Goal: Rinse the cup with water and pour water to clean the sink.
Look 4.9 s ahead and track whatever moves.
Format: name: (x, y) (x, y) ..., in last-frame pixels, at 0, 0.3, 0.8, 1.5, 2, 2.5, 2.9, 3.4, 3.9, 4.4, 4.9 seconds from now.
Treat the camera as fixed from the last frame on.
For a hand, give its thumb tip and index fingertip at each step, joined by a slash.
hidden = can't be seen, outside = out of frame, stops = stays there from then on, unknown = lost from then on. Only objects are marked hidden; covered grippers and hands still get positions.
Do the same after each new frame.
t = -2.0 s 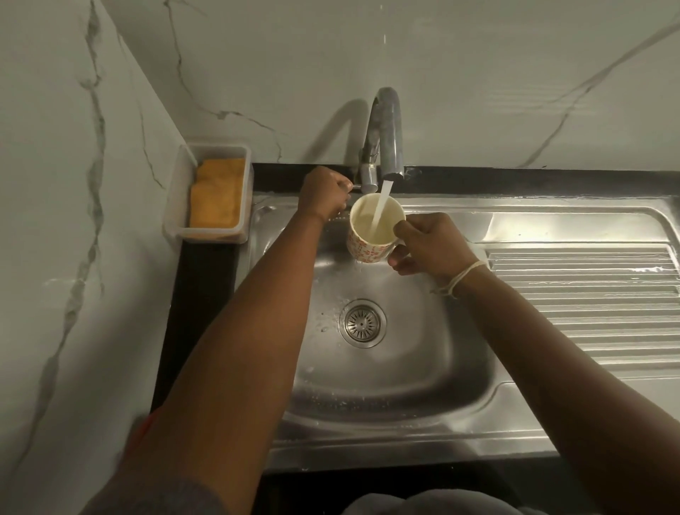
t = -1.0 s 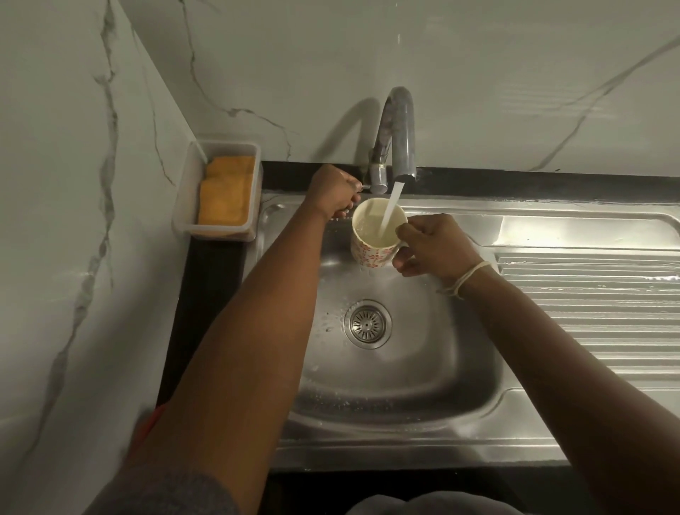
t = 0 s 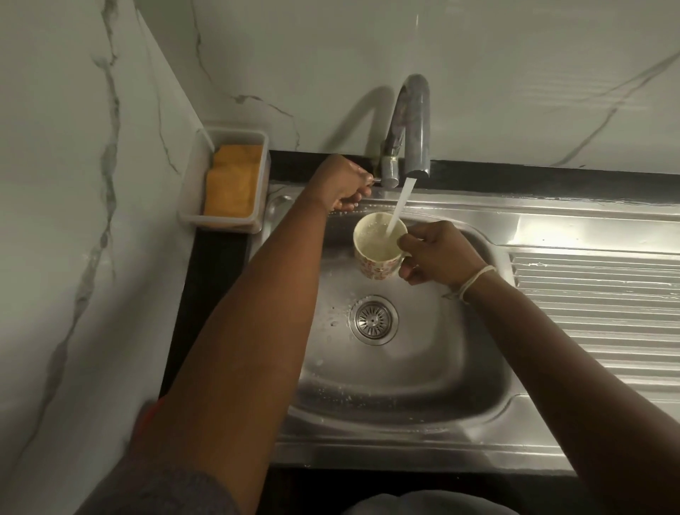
floral ceramic mug: (379, 245) (378, 238) (385, 235) (474, 250) outside outside (590, 274) (438, 260) (422, 279) (403, 228) (391, 237)
chrome faucet lever: (376, 181) (376, 182) (377, 181) (377, 172) (378, 165) (378, 165) (378, 165) (378, 165) (378, 165) (384, 174) (376, 179)
left hand: (369, 176)/(372, 181) (369, 177)/(372, 182) (373, 179)/(366, 195) (423, 200)/(406, 213) outside (657, 286)/(650, 252) (537, 257)/(506, 219) (387, 252)/(355, 223) (378, 260)/(366, 256) (384, 173)/(375, 183) (374, 174)/(373, 186)
right hand: (402, 239)/(392, 241) (402, 232)/(390, 229) (409, 231)/(398, 231) (501, 248)/(490, 257) outside outside (570, 241)/(593, 252) (426, 224)/(445, 232) (444, 262)/(440, 276) (428, 222)/(415, 229) (416, 233)/(402, 234)

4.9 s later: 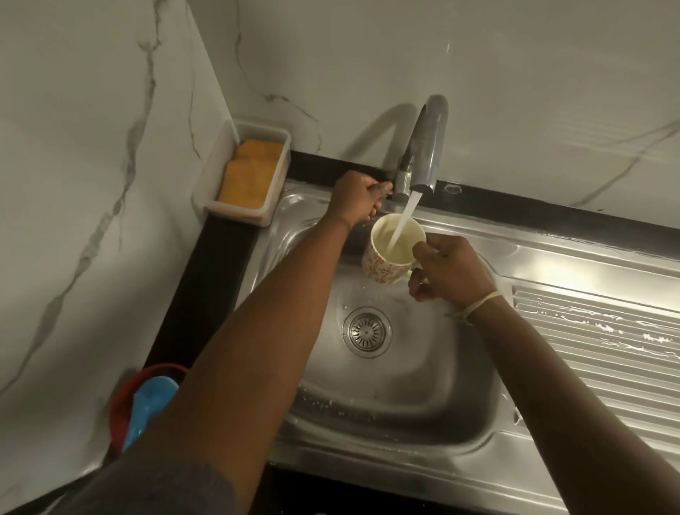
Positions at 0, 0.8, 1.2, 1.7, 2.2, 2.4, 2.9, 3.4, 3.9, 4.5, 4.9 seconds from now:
floral ceramic mug: (392, 248) (395, 241) (391, 240) (390, 242) (389, 244) (389, 243) (470, 284) (411, 255) (324, 279) (435, 394) (378, 455)
left hand: (387, 186)/(384, 197) (388, 182)/(380, 200) (390, 183)/(381, 200) (389, 183)/(382, 201) (389, 182)/(380, 202) (396, 181)/(378, 195) (444, 253)/(430, 255) (398, 246)/(404, 213) (307, 291)/(300, 257) (359, 408)/(334, 409) (353, 409)/(329, 427)
right hand: (418, 248)/(405, 247) (418, 243)/(412, 233) (414, 237)/(409, 229) (413, 238)/(407, 233) (410, 241)/(403, 236) (413, 242)/(404, 237) (493, 268)/(488, 286) (398, 233)/(419, 243) (305, 271)/(320, 264) (427, 409)/(433, 380) (364, 457)/(375, 437)

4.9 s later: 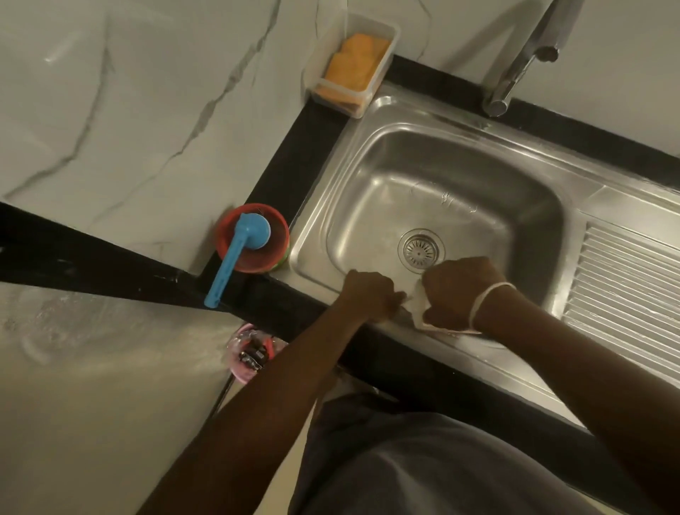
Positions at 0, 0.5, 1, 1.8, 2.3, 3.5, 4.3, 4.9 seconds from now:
floral ceramic mug: (430, 308) (400, 254) (526, 223) (489, 141) (477, 144) stops
chrome faucet lever: (488, 92) (488, 92) (488, 92) (489, 100) (483, 109) (486, 102) stops
left hand: (404, 291)/(379, 303) (380, 268)/(363, 278) (450, 208)/(434, 212) (480, 88)/(476, 94) (477, 101)/(467, 107) (477, 98)/(477, 99) stops
right hand: (419, 305)/(429, 296) (393, 261)/(408, 251) (539, 201)/(549, 229) (511, 138)/(501, 151) (498, 148)/(488, 150) (499, 147)/(483, 147) stops

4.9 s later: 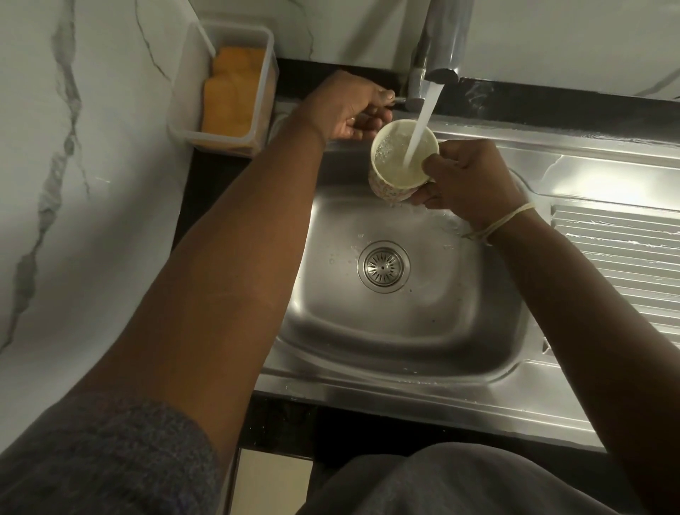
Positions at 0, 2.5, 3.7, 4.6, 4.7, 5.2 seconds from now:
floral ceramic mug: (402, 160) (503, 214) (465, 269) (389, 269) (359, 256) (227, 223)
chrome faucet lever: (399, 101) (405, 82) stops
left hand: (391, 99)/(391, 105) (435, 269)/(432, 259) (422, 262)/(434, 290) (473, 323)/(392, 295) (433, 303)/(353, 272) (255, 243)/(190, 218)
right hand: (428, 163)/(413, 159) (446, 240)/(455, 232) (510, 268)/(498, 300) (440, 424)/(455, 334) (435, 404)/(438, 342) (341, 346)/(342, 333)

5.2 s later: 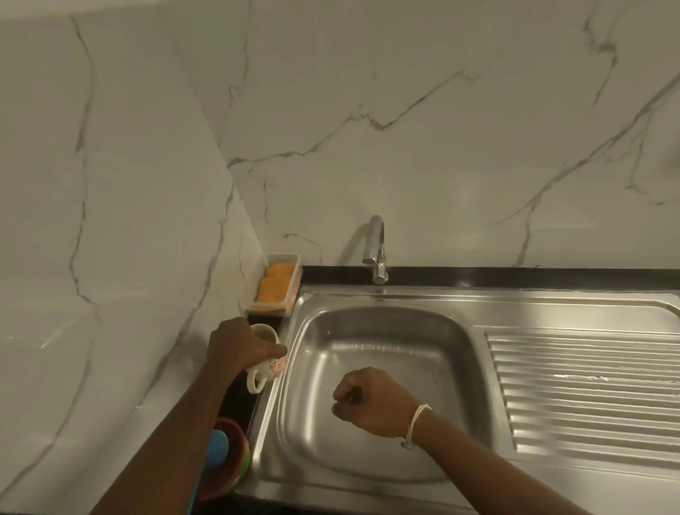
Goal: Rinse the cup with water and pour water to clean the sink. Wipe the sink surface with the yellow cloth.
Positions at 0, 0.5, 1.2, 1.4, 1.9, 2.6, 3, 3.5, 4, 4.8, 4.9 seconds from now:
floral ceramic mug: (265, 355) (252, 366) (232, 365) (227, 365) (238, 368) stops
yellow cloth: (275, 282) (275, 282) (275, 282) (275, 282) (273, 279) (421, 366) (609, 428) outside (662, 345) (532, 333) (512, 331)
left hand: (285, 348)/(250, 337) (266, 356)/(235, 343) (247, 352)/(233, 340) (270, 332)/(241, 321) (305, 343)/(274, 329) (410, 352)/(409, 348) (612, 424)/(584, 407) outside/(636, 318) (581, 328)/(546, 319) (463, 309)/(451, 311) (451, 310)/(440, 313)
right hand: (333, 403)/(335, 399) (310, 396)/(311, 394) (259, 289)/(263, 288) (256, 277)/(260, 262) (258, 285)/(267, 288) (483, 335)/(444, 346) (642, 425)/(637, 393) outside (641, 331)/(648, 311) (502, 319)/(519, 302) (483, 320)/(499, 302)

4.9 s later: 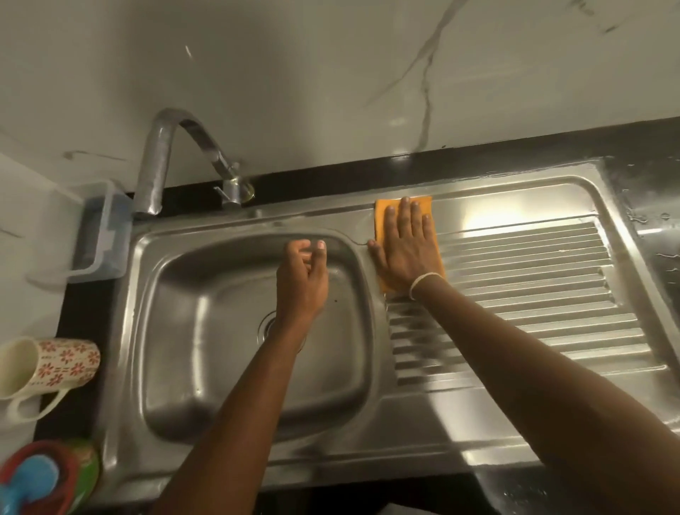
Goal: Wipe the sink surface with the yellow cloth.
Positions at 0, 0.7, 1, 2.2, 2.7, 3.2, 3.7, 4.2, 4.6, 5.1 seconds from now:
yellow cloth: (407, 243) (425, 256) (527, 246) (369, 342) (544, 333) (630, 375) (369, 404) (245, 507) (465, 456) (643, 437)
left hand: (320, 243)/(312, 244) (386, 242)/(362, 246) (437, 238)/(406, 236) (314, 328)/(300, 323) (428, 340)/(400, 328) (423, 356)/(399, 343) (295, 368)/(288, 360) (264, 380)/(244, 364) (396, 354)/(363, 332) (448, 358)/(407, 331)
right hand: (371, 238)/(395, 207) (397, 271)/(394, 236) (493, 252)/(494, 218) (360, 352)/(357, 318) (522, 330)/(520, 295) (599, 371)/(611, 327) (358, 429)/(359, 377) (244, 490)/(251, 481) (462, 491)/(440, 442) (630, 450)/(610, 400)

